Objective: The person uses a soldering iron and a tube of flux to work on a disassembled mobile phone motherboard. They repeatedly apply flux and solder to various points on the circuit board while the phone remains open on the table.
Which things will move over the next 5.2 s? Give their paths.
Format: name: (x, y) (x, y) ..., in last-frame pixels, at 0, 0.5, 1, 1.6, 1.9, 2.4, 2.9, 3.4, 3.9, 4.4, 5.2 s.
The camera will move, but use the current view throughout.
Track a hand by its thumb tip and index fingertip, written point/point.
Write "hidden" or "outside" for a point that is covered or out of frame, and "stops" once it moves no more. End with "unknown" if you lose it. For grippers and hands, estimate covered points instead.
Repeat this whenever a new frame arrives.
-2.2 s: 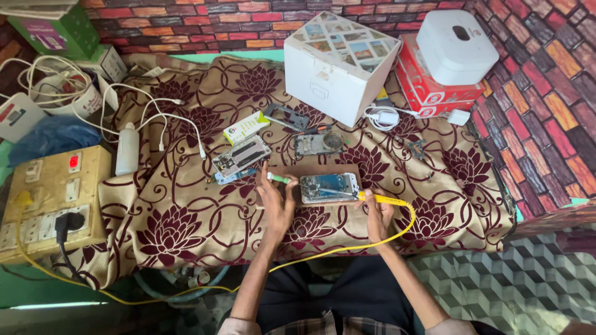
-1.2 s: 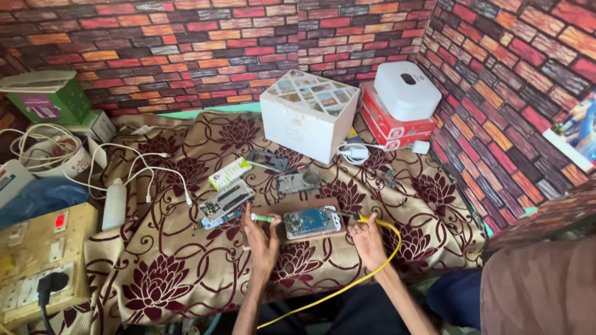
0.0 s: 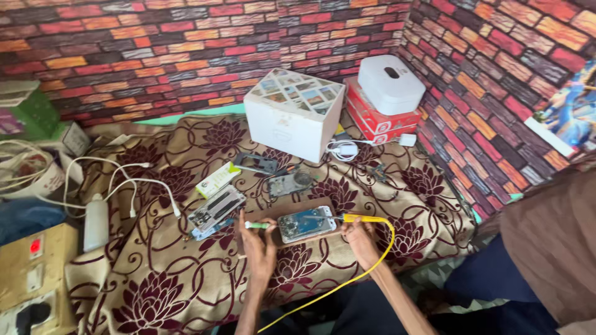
yellow soldering iron: (351, 218) (351, 223) (349, 224) (343, 220) (344, 216) (346, 218) (342, 220) (341, 218) (338, 222) (332, 225) (332, 226)
left hand: (270, 228)/(242, 210) (267, 226)/(242, 209) (267, 229)/(243, 213) (267, 230)/(243, 215) (268, 235)/(245, 216) (263, 238)/(242, 219) stops
right hand: (358, 219)/(351, 219) (358, 220)/(350, 223) (357, 222)/(350, 224) (353, 219)/(343, 220) (352, 215)/(343, 219) (353, 218)/(344, 213) (348, 221)/(340, 217) (349, 221)/(340, 215) (344, 222)/(337, 218) (334, 227)/(329, 221) (338, 222)/(332, 224)

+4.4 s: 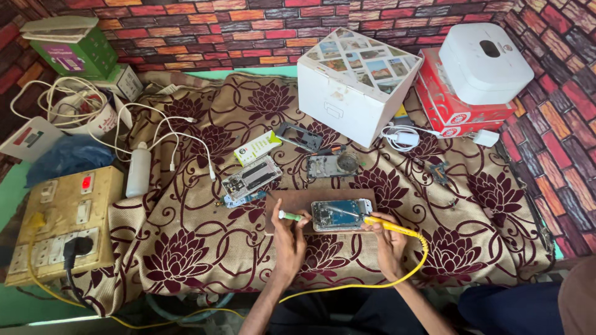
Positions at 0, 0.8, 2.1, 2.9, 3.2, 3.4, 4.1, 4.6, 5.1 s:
yellow soldering iron: (373, 221) (374, 222) (374, 225) (366, 243) (368, 246) (383, 236) (455, 250) (419, 216) (386, 179)
right hand: (376, 223)/(371, 215) (382, 220)/(375, 219) (378, 220)/(376, 229) (367, 243)/(368, 242) (372, 246)/(370, 247) (398, 236)/(386, 242) (483, 251)/(454, 256) (438, 213)/(418, 218) (389, 179)/(379, 179)

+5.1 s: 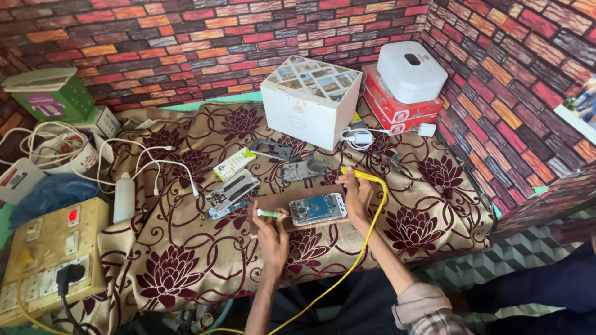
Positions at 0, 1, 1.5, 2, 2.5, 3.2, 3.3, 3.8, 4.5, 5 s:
yellow soldering iron: (348, 171) (343, 169) (340, 168) (346, 171) (339, 172) (340, 174) (338, 173) (343, 173) (356, 207) (351, 209)
right hand: (350, 170)/(343, 173) (341, 168)/(338, 168) (339, 169)/(336, 171) (346, 169)/(343, 168) (338, 173)/(336, 171) (335, 175)/(335, 169) (334, 175)/(333, 170) (342, 175)/(340, 170) (362, 205)/(354, 202) (360, 206)/(352, 210)

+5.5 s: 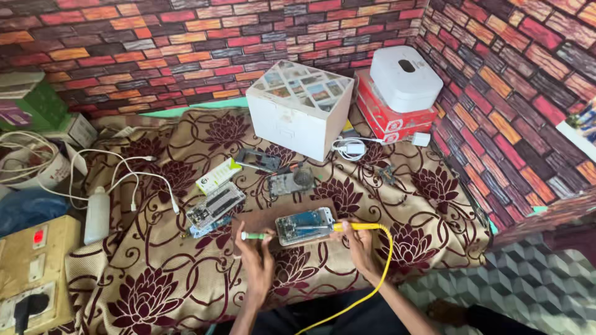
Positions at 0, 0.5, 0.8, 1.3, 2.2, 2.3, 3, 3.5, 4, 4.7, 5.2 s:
yellow soldering iron: (342, 227) (344, 227) (342, 228) (340, 227) (346, 224) (348, 226) (342, 230) (328, 221) (328, 209) (313, 198) (320, 201)
small green tube-like tool with white cap: (253, 236) (256, 236) (254, 236) (255, 235) (256, 234) (257, 233) (256, 235) (258, 234) (256, 236) (563, 306) (418, 297)
left hand: (264, 239)/(244, 221) (267, 243)/(247, 222) (264, 243)/(246, 222) (266, 240)/(247, 222) (265, 238)/(247, 220) (267, 238)/(249, 221) (264, 242)/(247, 222) (265, 242)/(249, 222) (267, 236)/(245, 218) (521, 330)/(553, 276) outside/(440, 297)
right hand: (345, 224)/(338, 224) (348, 223)/(340, 224) (347, 224)/(339, 225) (342, 227)/(340, 232) (354, 219)/(342, 223) (353, 221)/(343, 225) (347, 224)/(341, 226) (326, 217)/(330, 226) (314, 208)/(321, 212) (308, 202)/(315, 208) (307, 206)/(316, 203)

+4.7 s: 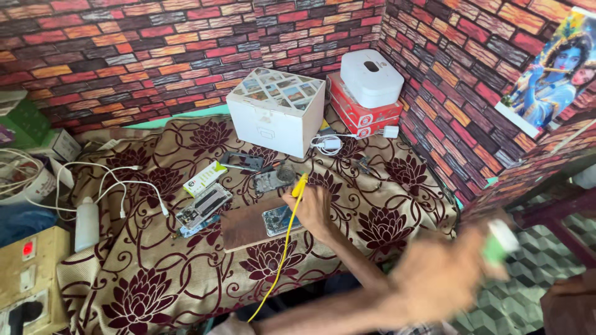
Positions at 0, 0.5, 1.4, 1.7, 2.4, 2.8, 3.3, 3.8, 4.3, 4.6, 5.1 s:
yellow soldering iron: (298, 189) (305, 191) (313, 201) (313, 204) (311, 205) (319, 200) (320, 205) (335, 201) (326, 181) (320, 180) (314, 175)
small green tube-like tool with white cap: (498, 243) (390, 257) (279, 271) (241, 219) (257, 221) (248, 221) (248, 217) (247, 221) (246, 222) (247, 223) (246, 217)
left hand: (470, 268)/(490, 220) (416, 300)/(410, 259) (295, 272)/(268, 264) (249, 220)/(228, 214) (260, 230)/(266, 222) (257, 234)/(242, 217) (256, 235)/(242, 213) (256, 232)/(239, 214) (258, 234)/(237, 214) stops
right hand: (293, 192)/(301, 198) (292, 197)/(301, 194) (303, 200)/(309, 206) (300, 202)/(307, 207) (300, 202)/(307, 212) (309, 201)/(315, 211) (322, 197)/(320, 208) (340, 191)/(339, 203) (331, 175)/(324, 181) (323, 172)/(317, 179) (315, 171)/(311, 178)

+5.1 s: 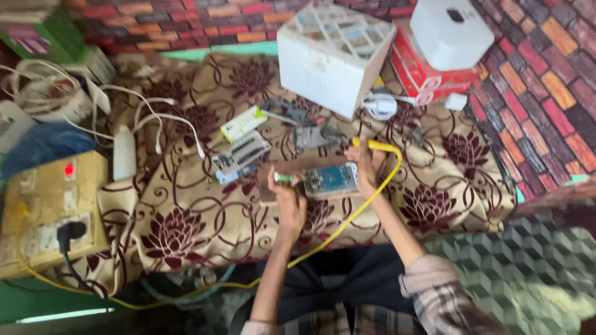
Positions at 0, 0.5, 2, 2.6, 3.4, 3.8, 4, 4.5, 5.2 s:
yellow soldering iron: (359, 142) (364, 151) (377, 190) (371, 192) (367, 190) (369, 192) (367, 193) (352, 188) (354, 173)
small green tube-like tool with white cap: (284, 178) (285, 186) (284, 191) (287, 186) stops
left hand: (295, 196)/(273, 170) (294, 195)/(281, 179) (293, 199)/(275, 178) (296, 203)/(274, 174) (293, 193)/(273, 171) stops
right hand: (363, 138)/(355, 144) (370, 144)/(361, 150) (386, 182)/(374, 187) (377, 188)/(367, 190) (374, 192)/(368, 192) (374, 190)/(368, 189) (372, 191)/(368, 192) (350, 185)/(359, 193) (347, 168)/(356, 180)

